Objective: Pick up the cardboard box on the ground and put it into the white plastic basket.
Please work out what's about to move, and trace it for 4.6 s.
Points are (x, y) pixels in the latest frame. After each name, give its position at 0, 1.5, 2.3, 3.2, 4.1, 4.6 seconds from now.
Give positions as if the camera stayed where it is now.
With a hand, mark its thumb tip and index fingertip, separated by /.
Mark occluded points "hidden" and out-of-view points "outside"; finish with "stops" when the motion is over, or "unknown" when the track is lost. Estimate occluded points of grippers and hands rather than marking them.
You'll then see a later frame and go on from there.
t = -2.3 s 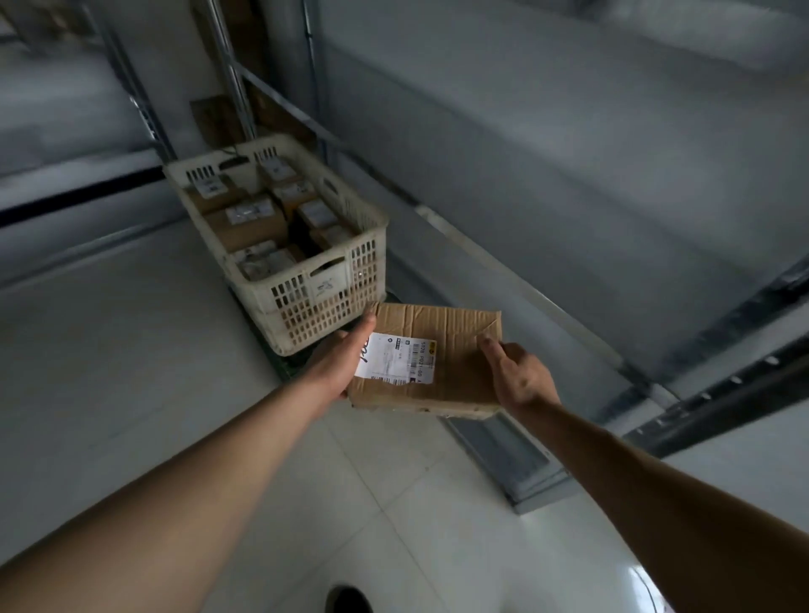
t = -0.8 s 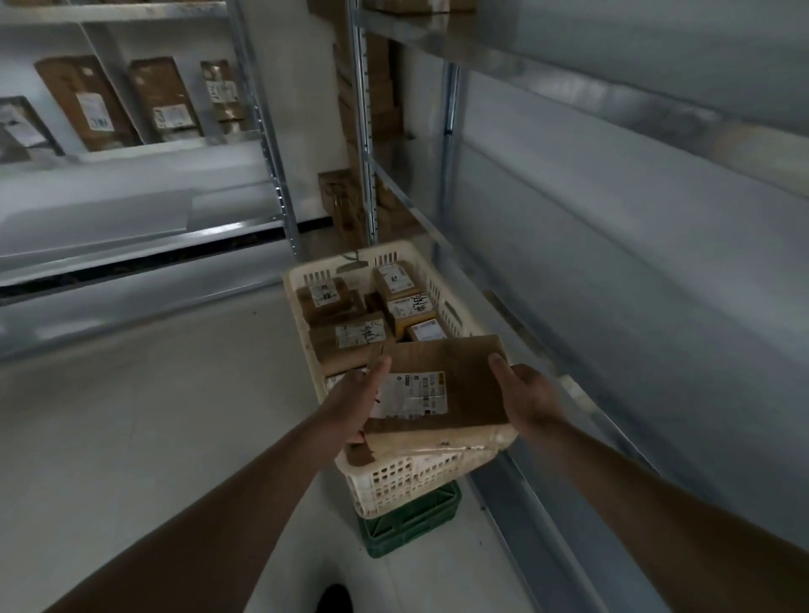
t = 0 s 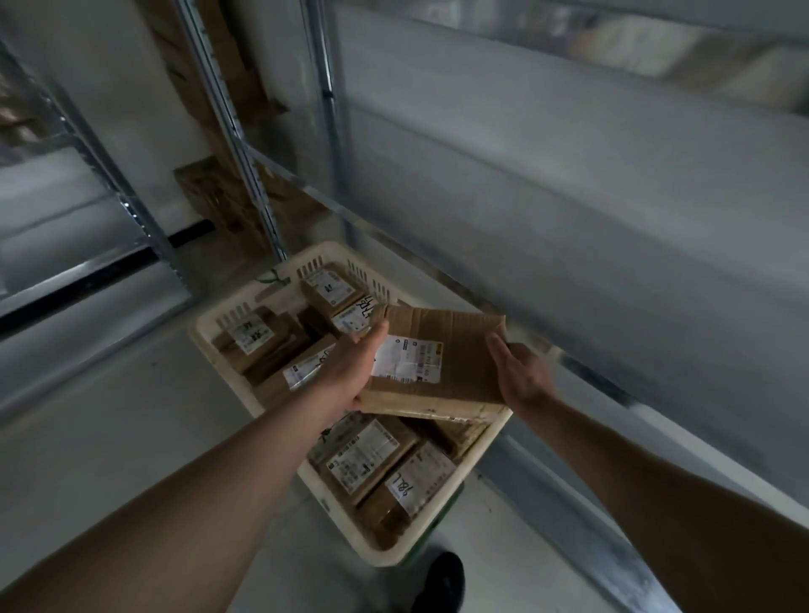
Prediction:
large flat cardboard box with label marked 7786: (432, 361) (440, 350) (444, 351) (391, 448) (391, 452) (394, 455)
left hand: (382, 312)/(381, 341) (431, 326)/(429, 342) (432, 330)/(428, 343) (368, 445)/(366, 437) (365, 440)/(361, 444) (368, 436)/(367, 439)
right hand: (493, 328)/(488, 350) (452, 382)/(481, 375) (456, 395)/(482, 387) (431, 422)/(428, 403) (432, 421)/(430, 408) (433, 423)/(430, 411)

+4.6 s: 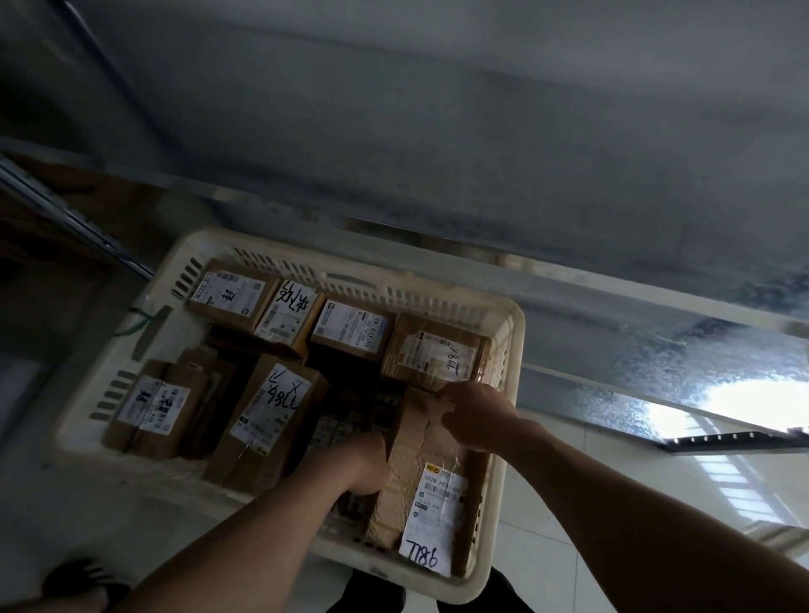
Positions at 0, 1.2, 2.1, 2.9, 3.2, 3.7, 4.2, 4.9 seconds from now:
large flat cardboard box with label marked 7786: (430, 480) (447, 486) stops
left hand: (383, 466)/(380, 464) (538, 408)/(529, 411) outside outside outside outside outside outside
right hand: (448, 412)/(434, 396) (638, 460)/(639, 437) outside unknown

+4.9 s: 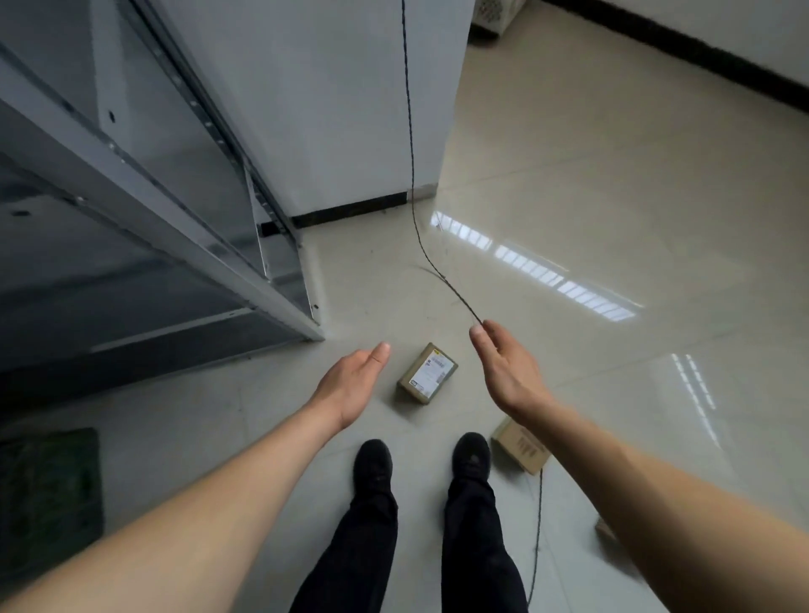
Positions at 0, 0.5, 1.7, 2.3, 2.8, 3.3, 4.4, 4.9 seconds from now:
small cardboard box with green tape and white label: (429, 373) (429, 373) (414, 372) (317, 386) (52, 516) outside outside outside
left hand: (386, 341)/(385, 360) (400, 355)/(400, 367) (375, 346)/(392, 360) (207, 379)/(267, 382) outside unknown
right hand: (473, 324)/(485, 317) (459, 334)/(467, 331) (434, 330)/(440, 347) (341, 312)/(365, 340) outside/(76, 437) outside outside unknown

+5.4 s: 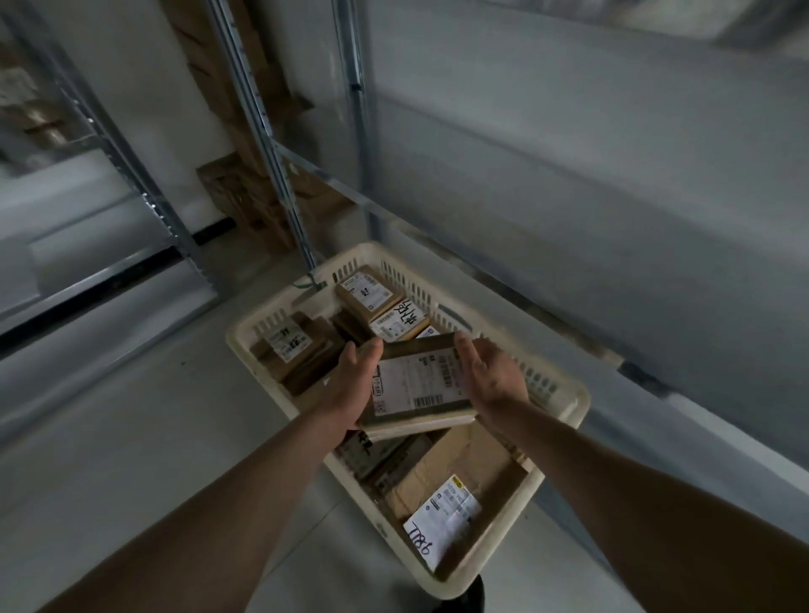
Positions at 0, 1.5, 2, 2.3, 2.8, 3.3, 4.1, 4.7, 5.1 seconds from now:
small cardboard box with green tape and white label: (418, 384) (383, 403) (365, 402) (362, 398) (363, 408) (359, 410) (360, 412) (372, 424) (372, 424)
left hand: (386, 327)/(359, 334) (364, 409)/(363, 415) (352, 411)/(352, 418) (333, 413)/(332, 414) (342, 403)/(338, 403) (339, 394)/(327, 373) (332, 403)/(332, 378) (376, 393)/(372, 366) (439, 418)/(431, 385)
right hand: (459, 329)/(450, 360) (408, 360)/(412, 392) (386, 362)/(380, 380) (384, 366)/(375, 369) (384, 397)/(382, 381) (381, 396)/(381, 385) (378, 401)/(387, 386) (404, 385)/(422, 360) (454, 414)/(481, 383)

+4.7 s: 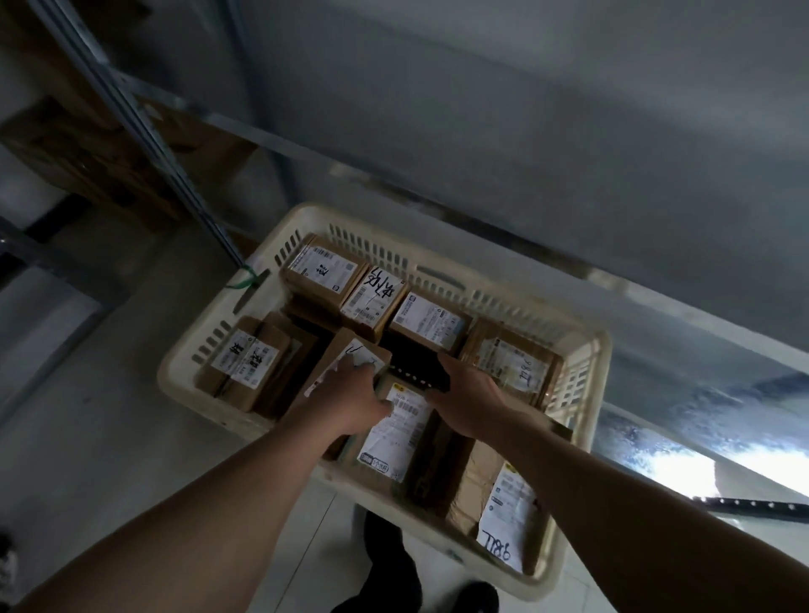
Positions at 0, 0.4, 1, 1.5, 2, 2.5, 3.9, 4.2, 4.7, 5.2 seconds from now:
left hand: (395, 403)/(373, 367) (498, 424)/(466, 380) (715, 514)/(672, 435) outside outside unknown
right hand: (429, 387)/(435, 347) (518, 416)/(530, 366) (761, 508)/(797, 450) outside outside unknown

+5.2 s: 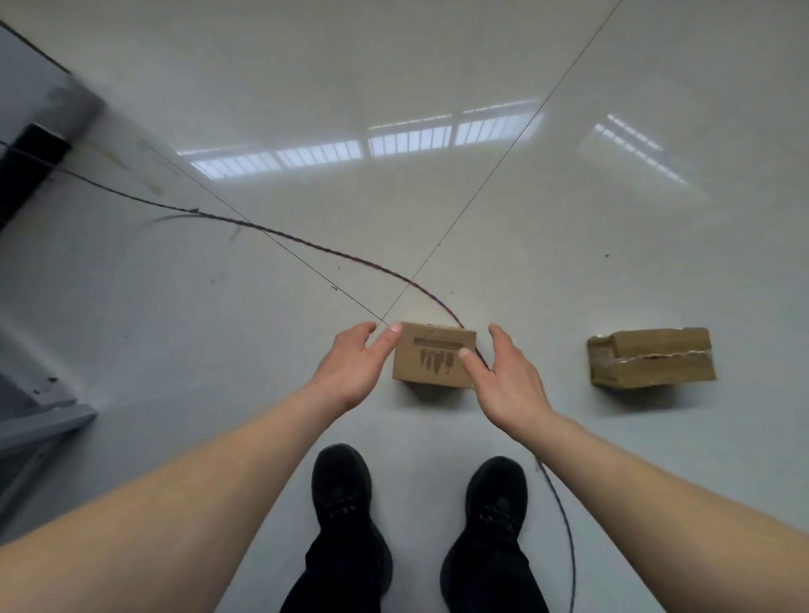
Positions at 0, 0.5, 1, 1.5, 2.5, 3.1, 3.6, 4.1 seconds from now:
small cardboard box with printed logo and handwritten label: (434, 354) (432, 357) (422, 374) (420, 378) outside hidden hidden hidden
left hand: (396, 318)/(375, 318) (395, 303)/(400, 317) (377, 333)/(394, 354) (378, 340)/(392, 357) unknown
right hand: (465, 349)/(487, 330) (450, 338)/(473, 327) (455, 353)/(453, 357) (442, 355)/(440, 361) unknown

